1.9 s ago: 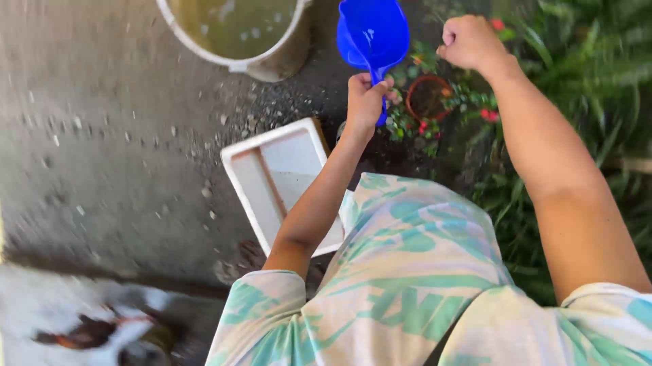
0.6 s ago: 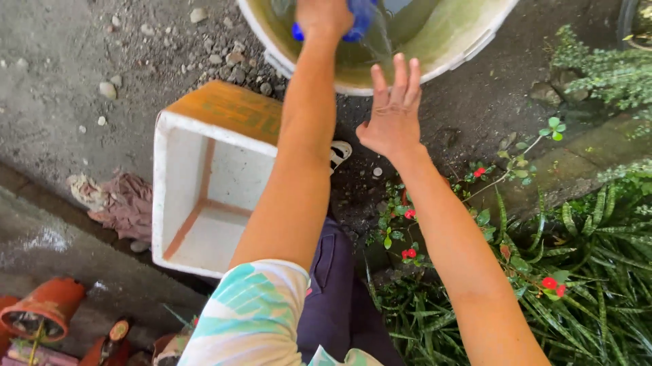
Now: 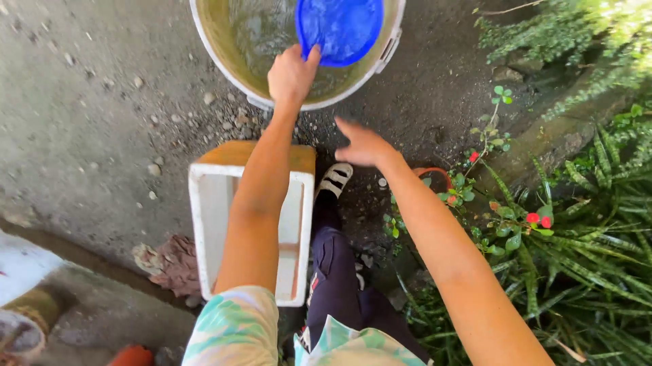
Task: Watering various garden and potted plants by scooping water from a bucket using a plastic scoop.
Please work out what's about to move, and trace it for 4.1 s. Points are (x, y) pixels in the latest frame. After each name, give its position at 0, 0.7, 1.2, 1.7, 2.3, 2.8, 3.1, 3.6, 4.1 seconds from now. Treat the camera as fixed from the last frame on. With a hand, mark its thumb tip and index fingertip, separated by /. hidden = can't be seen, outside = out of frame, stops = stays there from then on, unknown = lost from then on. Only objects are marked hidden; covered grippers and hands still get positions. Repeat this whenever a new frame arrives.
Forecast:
blue plastic scoop: (336, 28) (403, 199) outside outside outside outside outside outside outside
left hand: (315, 49)/(305, 71) (369, 233)/(353, 243) outside outside outside outside outside outside outside
right hand: (340, 159)/(336, 120) (463, 222)/(456, 208) unknown

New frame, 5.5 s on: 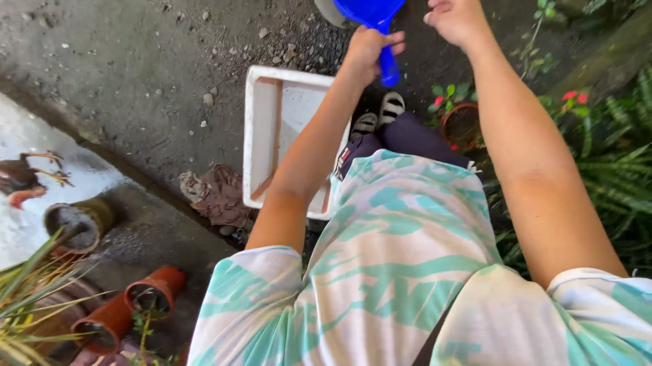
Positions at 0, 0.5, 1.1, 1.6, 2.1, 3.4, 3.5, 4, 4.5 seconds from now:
blue plastic scoop: (373, 12) (376, 4) outside outside outside hidden hidden hidden hidden

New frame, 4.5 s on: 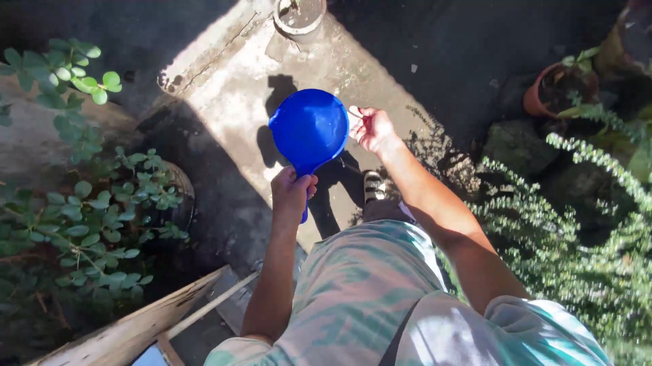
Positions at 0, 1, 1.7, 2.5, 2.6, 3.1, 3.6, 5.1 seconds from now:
blue plastic scoop: (309, 131) outside outside outside outside outside outside outside
left hand: (311, 179)/(312, 175) outside outside outside outside outside outside outside
right hand: (361, 112)/(352, 111) outside outside outside outside outside outside outside

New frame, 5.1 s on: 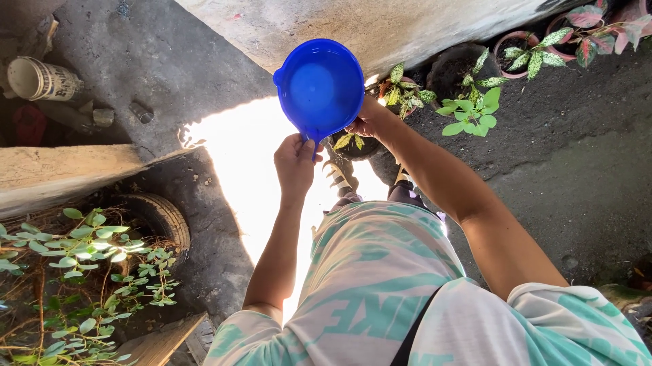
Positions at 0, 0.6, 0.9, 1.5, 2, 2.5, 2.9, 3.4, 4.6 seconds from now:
blue plastic scoop: (320, 90) (321, 88) (334, 79) (456, 35) (460, 39) (451, 49) (450, 52) (456, 47) (478, 25)
left hand: (311, 142)/(312, 138) (312, 140)/(314, 136) (334, 135)/(333, 128) (462, 98)/(453, 92) (486, 94)/(465, 85) (486, 97)/(468, 93) (487, 97)/(467, 92) (491, 95)/(469, 90) (504, 83)/(480, 75)
right hand: (332, 99)/(342, 108) (329, 102)/(340, 113) (343, 101)/(355, 112) (452, 58)/(473, 64) (444, 59)/(460, 63) (444, 66)/(460, 67) (432, 65)/(446, 66) (436, 61)/(449, 62) (451, 46)/(461, 49)

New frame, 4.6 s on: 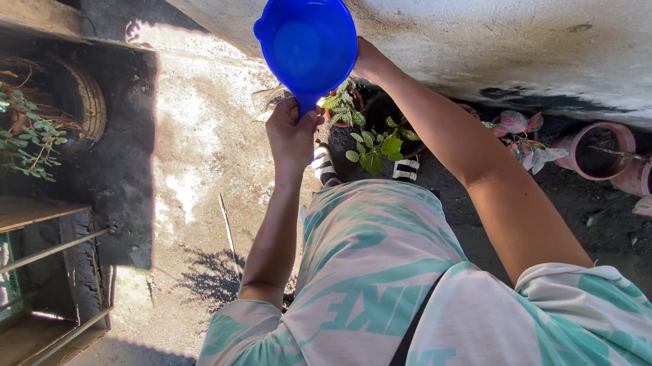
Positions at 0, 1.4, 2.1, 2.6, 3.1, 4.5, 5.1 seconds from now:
blue plastic scoop: (308, 49) (309, 43) (310, 47) (319, 51) (358, 63) (421, 67) (432, 57)
left hand: (312, 114)/(303, 98) (311, 111)/(303, 94) (309, 114)/(302, 98) (316, 118)/(309, 102) (330, 124)/(332, 110) (383, 131)/(384, 114) (390, 126)/(392, 109)
right hand: (332, 66)/(335, 73) (334, 70)/(334, 76) (336, 71)/(336, 76) (345, 71)/(344, 75) (373, 86)/(369, 88) (422, 89)/(417, 89) (429, 81)/(423, 80)

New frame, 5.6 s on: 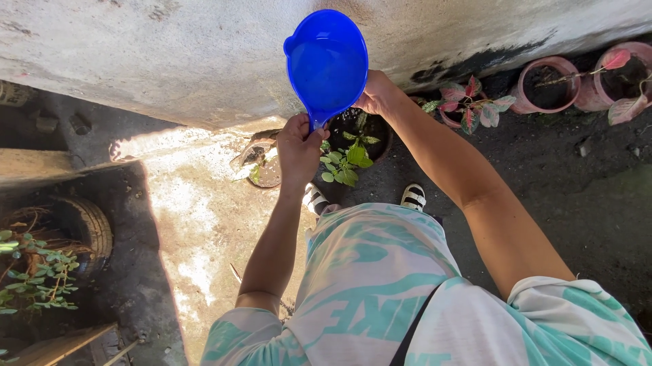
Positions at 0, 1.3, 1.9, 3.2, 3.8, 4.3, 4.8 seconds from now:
blue plastic scoop: (326, 66) (328, 71) (329, 69) (319, 82) (313, 90) (315, 83) (314, 79)
left hand: (320, 130)/(317, 117) (322, 136)/(318, 121) (323, 136)/(320, 122) (313, 148)/(310, 134) (310, 154)/(307, 141) (312, 149)/(308, 136) (313, 146)/(307, 132)
right hand: (346, 90)/(340, 91) (350, 94)/(341, 93) (349, 96)/(340, 95) (346, 107)/(336, 105) (342, 110)/(331, 108) (345, 108)/(333, 105) (347, 107)/(335, 105)

